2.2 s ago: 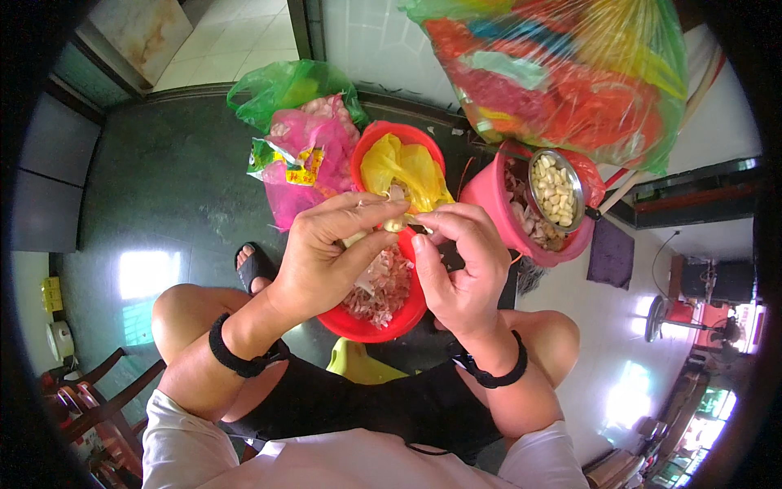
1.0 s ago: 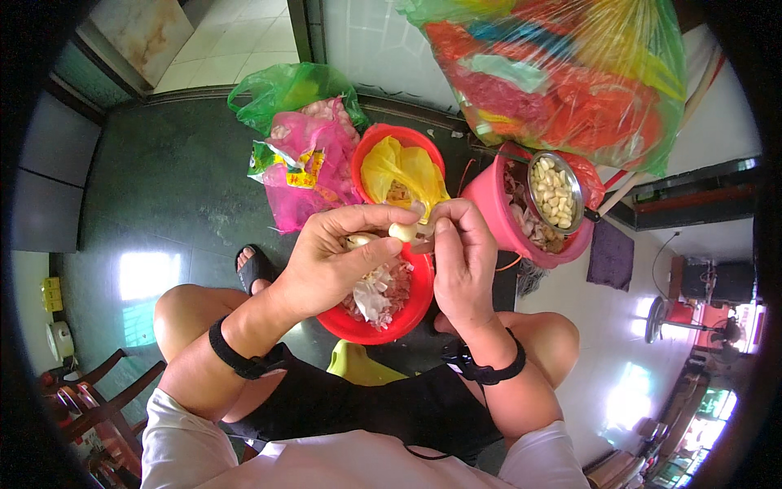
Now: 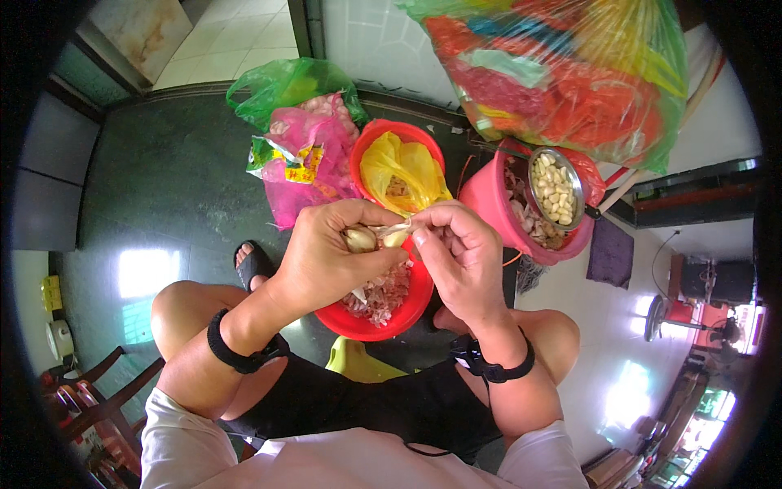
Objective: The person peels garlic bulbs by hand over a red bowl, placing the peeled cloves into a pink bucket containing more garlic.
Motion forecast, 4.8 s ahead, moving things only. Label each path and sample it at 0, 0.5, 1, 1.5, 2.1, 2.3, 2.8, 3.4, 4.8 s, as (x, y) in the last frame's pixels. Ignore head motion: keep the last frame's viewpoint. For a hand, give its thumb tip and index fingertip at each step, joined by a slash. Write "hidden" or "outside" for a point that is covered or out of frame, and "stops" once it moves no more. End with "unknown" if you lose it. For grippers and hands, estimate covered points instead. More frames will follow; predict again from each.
partial garlic bulb: (359, 240) (360, 236) (360, 249) (337, 231) (365, 247) (374, 252) (394, 263) (390, 218) (357, 220)
garlic clove: (396, 238) (399, 235) (387, 219) (349, 202) hidden hidden hidden hidden hidden
left hand: (403, 255)/(397, 231) (403, 253)/(399, 222) (373, 207)/(405, 201) (342, 187)/(364, 188) (390, 241)/(386, 224) (407, 243)/(406, 228) (416, 238)/(429, 231) (398, 248)/(413, 178) (364, 201)/(368, 190)
right hand: (417, 231)/(418, 225) (419, 219)/(417, 215) (436, 218)/(426, 220) (396, 259)/(388, 253) (389, 259)/(382, 216) (413, 258)/(410, 233) (538, 195)/(530, 200) (406, 247)/(414, 244) (369, 252)/(391, 225)

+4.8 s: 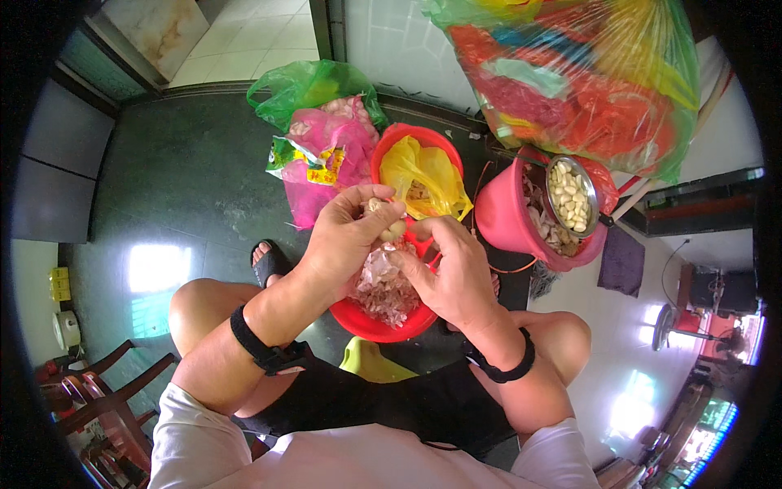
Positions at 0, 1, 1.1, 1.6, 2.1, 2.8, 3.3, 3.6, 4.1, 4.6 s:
partial garlic bulb: (384, 222) (395, 231) (382, 232) (386, 226) hidden hidden hidden (379, 239) (386, 238) (392, 237)
garlic clove: hidden (424, 229) (433, 227) (421, 217) (416, 227) (404, 240) (415, 240) (419, 238) (418, 236) (425, 233)
left hand: (392, 204)/(394, 193) (390, 203)/(404, 191) (384, 208)/(402, 194) (420, 230)/(417, 205) (412, 239)/(419, 209) (399, 248)/(407, 233) (413, 246)/(427, 236) (414, 243)/(425, 230) (410, 242)/(422, 225) (416, 242)/(424, 226)
right hand: (395, 254)/(417, 228) (432, 221)/(421, 230) (444, 216)/(419, 227) (435, 221)/(429, 213) (430, 235)/(431, 213) (414, 250)/(419, 244) (434, 258)/(425, 256) (442, 250)/(443, 245) (435, 245)/(439, 236) (444, 240)/(446, 237)

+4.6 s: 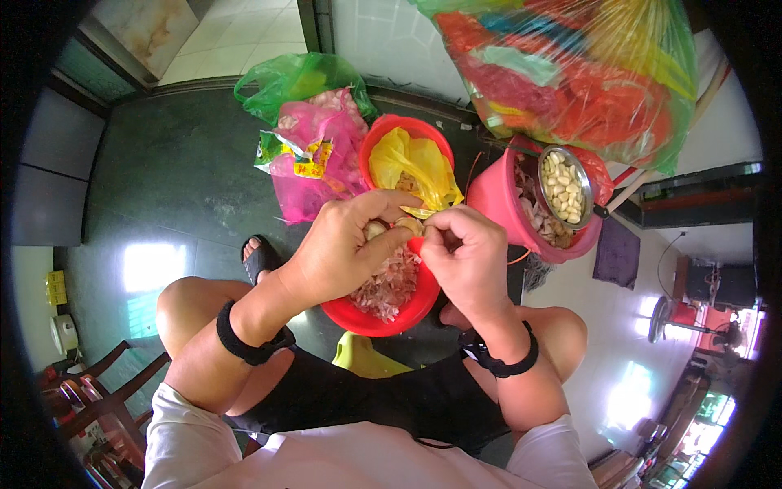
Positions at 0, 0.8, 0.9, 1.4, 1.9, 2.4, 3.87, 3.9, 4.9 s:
partial garlic bulb: (375, 231) (364, 239) (362, 241) (364, 228) (368, 234) (373, 241) (379, 237) (376, 234) hidden
garlic clove: (409, 226) (394, 203) (389, 191) (404, 217) (401, 208) (398, 197) (411, 222) stops
left hand: (400, 236)/(409, 219) (392, 225)/(405, 205) (381, 204)/(399, 178) (394, 228)/(408, 202) (395, 233)/(406, 211) (388, 204)/(411, 187) (416, 248)/(421, 215) (415, 247)/(418, 213) (403, 233)/(417, 202)
right hand: (429, 233)/(431, 230) (429, 245)/(431, 240) (428, 242)/(430, 238) (417, 227)/(424, 221) (419, 228)/(427, 221) (429, 223)/(431, 222) (427, 215)/(428, 212) (427, 215)/(428, 212) (427, 222)/(430, 217)

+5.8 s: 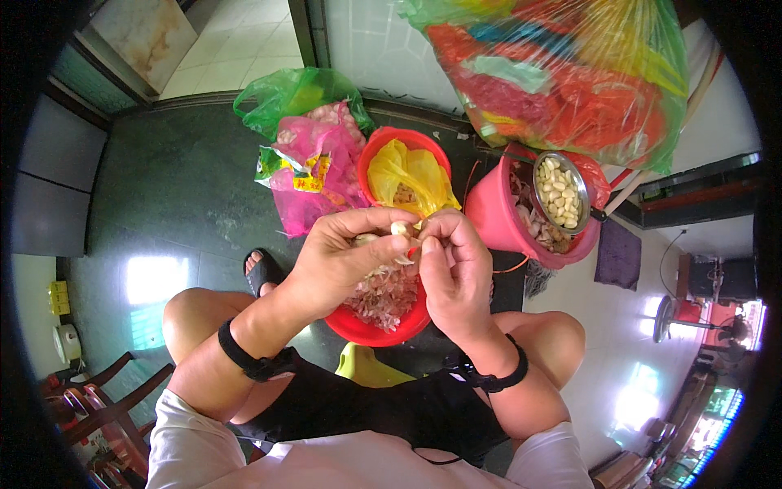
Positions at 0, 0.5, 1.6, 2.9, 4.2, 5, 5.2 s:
partial garlic bulb: (367, 241) (369, 241) hidden (379, 258) (373, 253) (377, 262) (374, 261)
garlic clove: (400, 229) (403, 232) (393, 221) (413, 253) (411, 246) (397, 226) (390, 217)
left hand: (403, 243)/(414, 221) (401, 245)/(405, 219) (389, 229)/(407, 203) (408, 266)/(414, 201) (403, 255)/(410, 198) (392, 228)/(399, 215) (388, 223)/(389, 206)
right hand: (423, 239)/(424, 241) (420, 243)/(426, 233) (427, 245)/(427, 242) (445, 228)/(447, 224) (426, 250)/(429, 233) (431, 234)/(435, 226) (394, 258)/(413, 239)

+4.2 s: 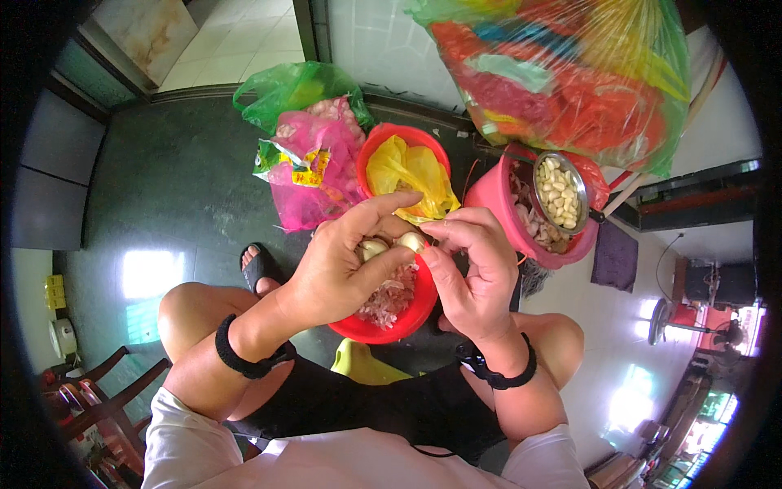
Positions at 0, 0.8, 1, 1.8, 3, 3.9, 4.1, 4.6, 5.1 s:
partial garlic bulb: (373, 249) (376, 258) (374, 257) (364, 253) (357, 244) (347, 249) (349, 252) (358, 254) (360, 253)
garlic clove: (411, 242) (397, 222) (390, 213) (398, 236) (389, 237) (388, 241) (391, 249) (401, 252) (405, 251)
left hand: (403, 252)/(411, 194) (392, 224)/(399, 211) (388, 219)/(389, 202) (391, 249)/(394, 223) (390, 248)/(408, 219) (388, 261)/(395, 223) (391, 271)/(394, 237) (399, 272)/(406, 245) (403, 272)/(409, 242)
right hand: (426, 246)/(429, 230) (431, 231)/(436, 223) (394, 254)/(413, 236) (415, 245)/(426, 243) (412, 255)/(413, 245) (405, 274)/(406, 268) (401, 273)/(401, 254) (409, 265)/(409, 240) (413, 265)/(414, 248)

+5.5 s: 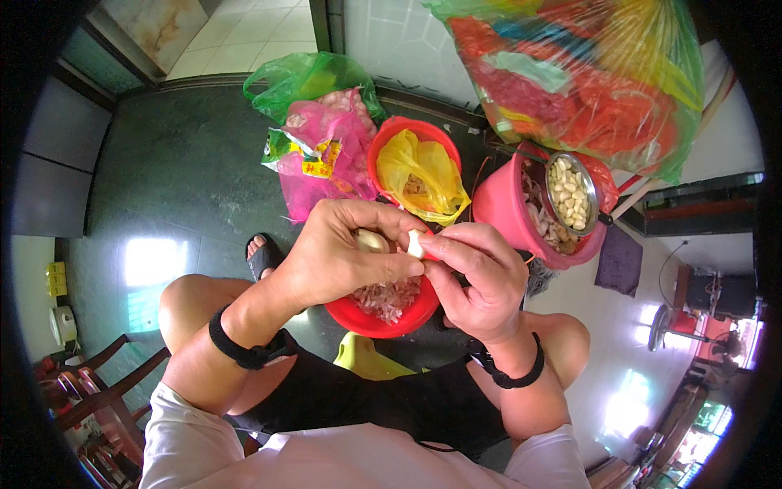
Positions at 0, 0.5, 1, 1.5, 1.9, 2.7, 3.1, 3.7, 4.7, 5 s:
partial garlic bulb: (371, 242) (377, 248) (375, 244) (370, 244) (371, 242) (359, 233) (366, 239) (367, 238) (420, 239) (425, 224)
garlic clove: (415, 243) (421, 252) (421, 247) (414, 241) (416, 235) (401, 226) (410, 234) (408, 232) hidden hidden
left hand: (418, 269)/(421, 238) (422, 278)/(427, 242) (418, 272)/(430, 233) (408, 265)/(425, 220) (412, 258)/(423, 217) (389, 243)/(408, 202) (409, 253)/(414, 218) (405, 249)/(419, 210) (409, 242)/(444, 202) (422, 232)/(441, 184)
right hand: (427, 257)/(428, 236) (430, 255)/(441, 248) (435, 256)/(448, 247) (444, 257)/(459, 242) (428, 249)/(443, 242) (413, 260)/(426, 257) (428, 248)/(437, 237) (444, 228)/(450, 234) (577, 197)/(589, 187) (448, 259)/(473, 209)

